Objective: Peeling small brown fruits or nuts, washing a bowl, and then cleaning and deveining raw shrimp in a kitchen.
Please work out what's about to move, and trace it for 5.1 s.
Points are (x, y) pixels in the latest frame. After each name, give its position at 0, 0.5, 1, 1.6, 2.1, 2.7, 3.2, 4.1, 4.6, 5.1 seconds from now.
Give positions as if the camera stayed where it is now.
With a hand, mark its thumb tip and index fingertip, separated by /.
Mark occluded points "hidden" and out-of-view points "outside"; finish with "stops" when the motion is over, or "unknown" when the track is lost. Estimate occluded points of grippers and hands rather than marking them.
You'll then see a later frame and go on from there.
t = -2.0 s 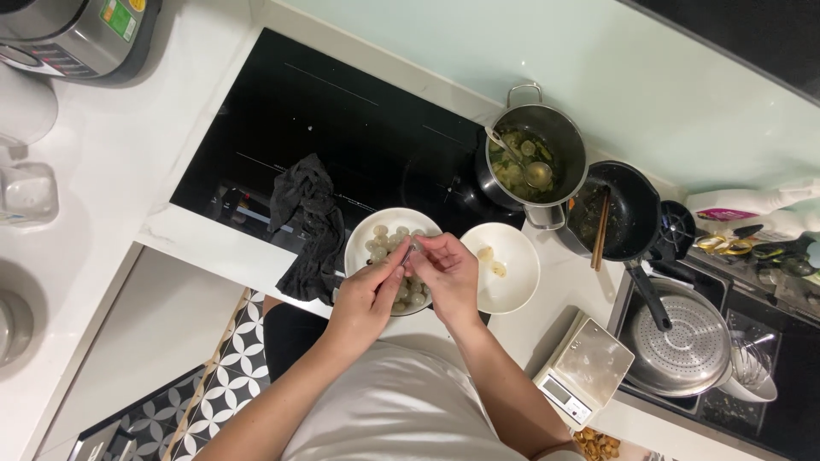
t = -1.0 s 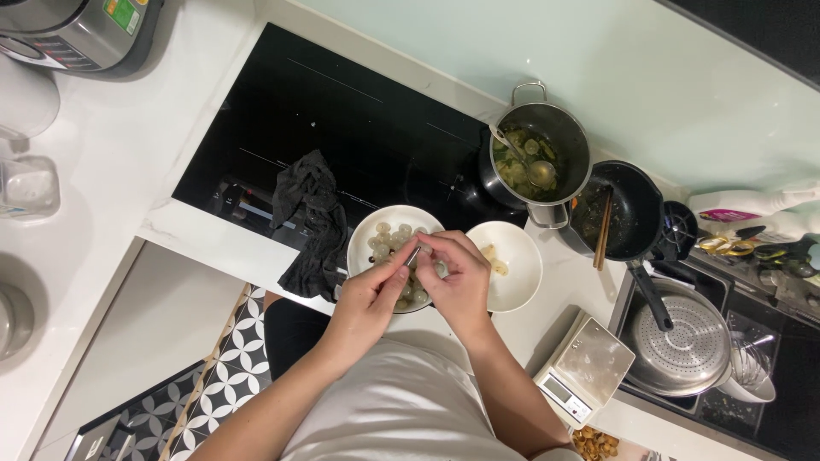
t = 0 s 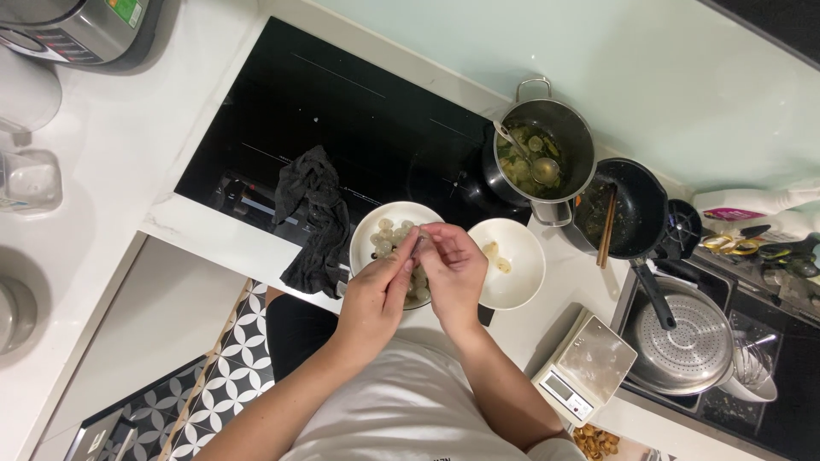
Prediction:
small knife with wooden handle: (414, 251) (408, 253) (409, 256) (404, 252) (406, 257) (401, 259) (394, 251) (375, 244) (402, 256) (410, 254)
peeled longan fruit: (423, 239) (420, 236) (419, 242) (420, 241) (423, 244) (415, 246) (412, 255) hidden hidden hidden
peeled longan fruit: hidden hidden hidden hidden hidden hidden hidden (392, 234) (416, 242) (418, 247)
left hand: (413, 266)/(418, 230) (403, 267)/(413, 234) (405, 273)/(413, 237) (396, 265)/(408, 233) (403, 274)/(411, 238) (398, 275)/(404, 233) (392, 265)/(395, 236) (372, 258)/(374, 243) (401, 274)/(405, 238) (405, 271)/(412, 238)
right hand: (425, 242)/(425, 228) (424, 246)/(421, 221) (422, 250)/(418, 229) (420, 252)/(422, 230) (419, 255)/(415, 230) (421, 249)/(412, 232) (418, 246)/(410, 243) (406, 244)/(392, 226) (419, 254)/(413, 233) (424, 252)/(418, 235)

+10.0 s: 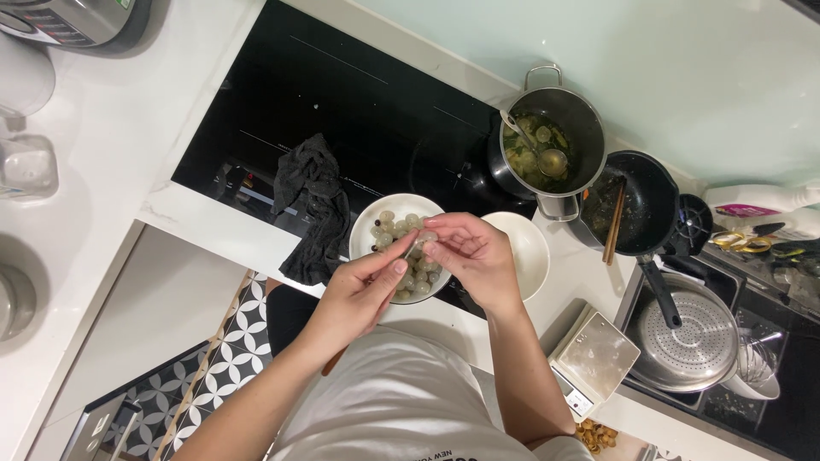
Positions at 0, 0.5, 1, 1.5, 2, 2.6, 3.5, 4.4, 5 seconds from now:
small knife with wooden handle: (409, 251) (410, 252) (397, 253) (398, 256) (357, 253) (381, 247) (408, 253) (402, 252) (409, 251)
peeled longan fruit: (427, 237) (424, 239) (409, 241) (408, 249) (499, 240) hidden hidden hidden hidden
left hand: (402, 265)/(416, 235) (403, 268)/(415, 236) (395, 271)/(402, 231) (392, 269)/(400, 239) (369, 254)/(367, 241) (377, 260)/(381, 248) (406, 273)/(411, 237) (401, 269)/(405, 228) (407, 269)/(414, 233)
right hand: (429, 247)/(429, 222) (422, 250)/(421, 225) (418, 246)/(412, 232) (413, 250)/(407, 244) (491, 241)/(501, 230) (417, 235)/(417, 227) (419, 252)/(421, 234) (418, 247)/(417, 220) (419, 249)/(420, 227)

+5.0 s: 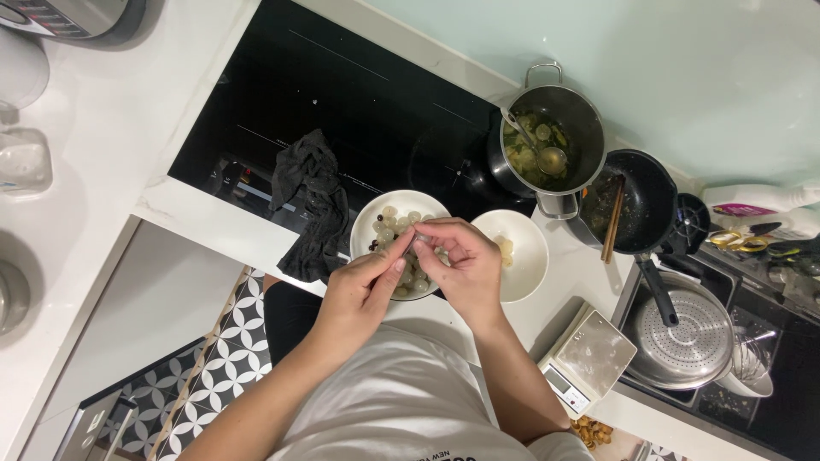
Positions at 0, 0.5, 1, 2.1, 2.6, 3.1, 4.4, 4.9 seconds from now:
small knife with wooden handle: (407, 251) (407, 248) (411, 246) (411, 242) (414, 247) (408, 248) (396, 256) (366, 243)
peeled longan fruit: (422, 238) (423, 230) (420, 235) (421, 229) (427, 235) (423, 232) (414, 246) (485, 241)
left hand: (405, 269)/(413, 233) (403, 268)/(410, 228) (406, 266)/(413, 230) (404, 260)/(411, 224) (410, 266)/(417, 229) (404, 263)/(414, 224) (399, 269)/(409, 231) (378, 248)/(376, 227)
right hand: (417, 249)/(419, 228) (428, 245)/(423, 218) (421, 243)/(420, 222) (424, 239)/(430, 218) (428, 244)/(428, 219) (431, 238)/(427, 219) (416, 248)/(411, 236) (472, 242)/(472, 231)

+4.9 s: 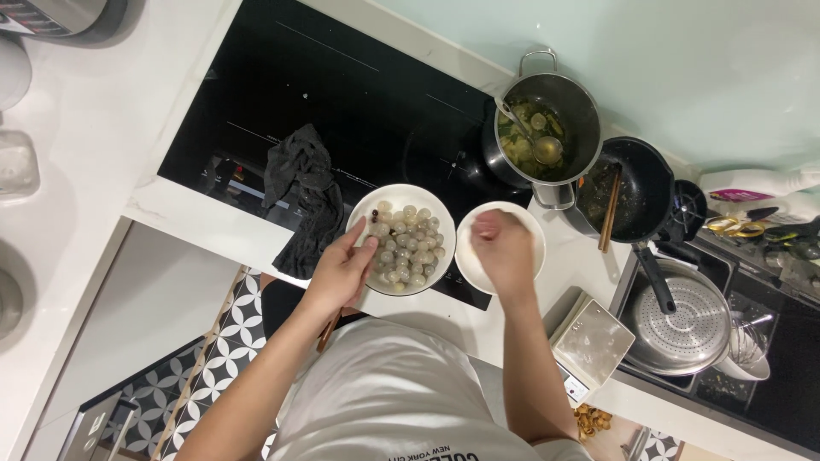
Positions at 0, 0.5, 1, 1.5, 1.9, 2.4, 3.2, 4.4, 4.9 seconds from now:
small knife with wooden handle: (363, 238) (384, 237) (381, 238) (401, 251) (406, 252) (408, 243) (408, 249) (407, 245) (410, 251)
peeled longan fruit: hidden hidden (399, 252) (414, 234) (420, 233) (417, 231) (421, 232) (418, 230) (427, 235)
left hand: (375, 243)/(373, 222) (379, 244)/(386, 232) (376, 250)/(381, 238) (400, 268)/(405, 237) (405, 272)/(410, 230) (405, 265)/(407, 224) (406, 267)/(411, 225) (404, 264)/(409, 226) (408, 269)/(415, 230)
right hand: (469, 234)/(470, 223) (426, 262)/(414, 249) (407, 262)/(394, 247) (423, 239)/(417, 224) (423, 248)/(423, 226) (417, 240)/(418, 227) (423, 243)/(423, 221) (425, 236)/(421, 219) (424, 245)/(428, 221)

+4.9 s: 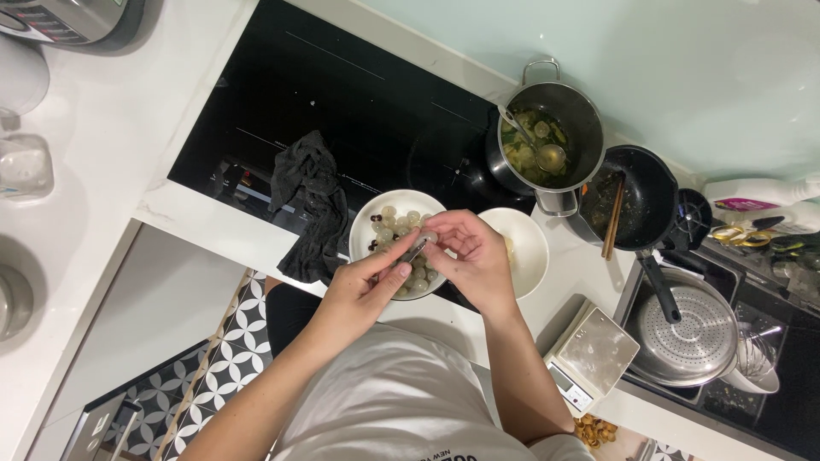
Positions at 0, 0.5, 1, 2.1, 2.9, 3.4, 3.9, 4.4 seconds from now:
small knife with wooden handle: (411, 254) (416, 247) (414, 252) (404, 252) (391, 243) (407, 250) (402, 245) (412, 251)
left hand: (408, 271)/(416, 233) (414, 267)/(421, 236) (410, 273)/(419, 238) (399, 266)/(407, 230) (386, 257)/(385, 231) (405, 266)/(412, 231) (399, 263)/(408, 229) (408, 267)/(414, 233)
right hand: (425, 247)/(429, 224) (426, 245)/(431, 225) (425, 248)/(427, 227) (420, 242)/(415, 236) (417, 251)/(412, 234) (423, 250)/(422, 227) (420, 241)/(416, 214) (423, 246)/(421, 228)

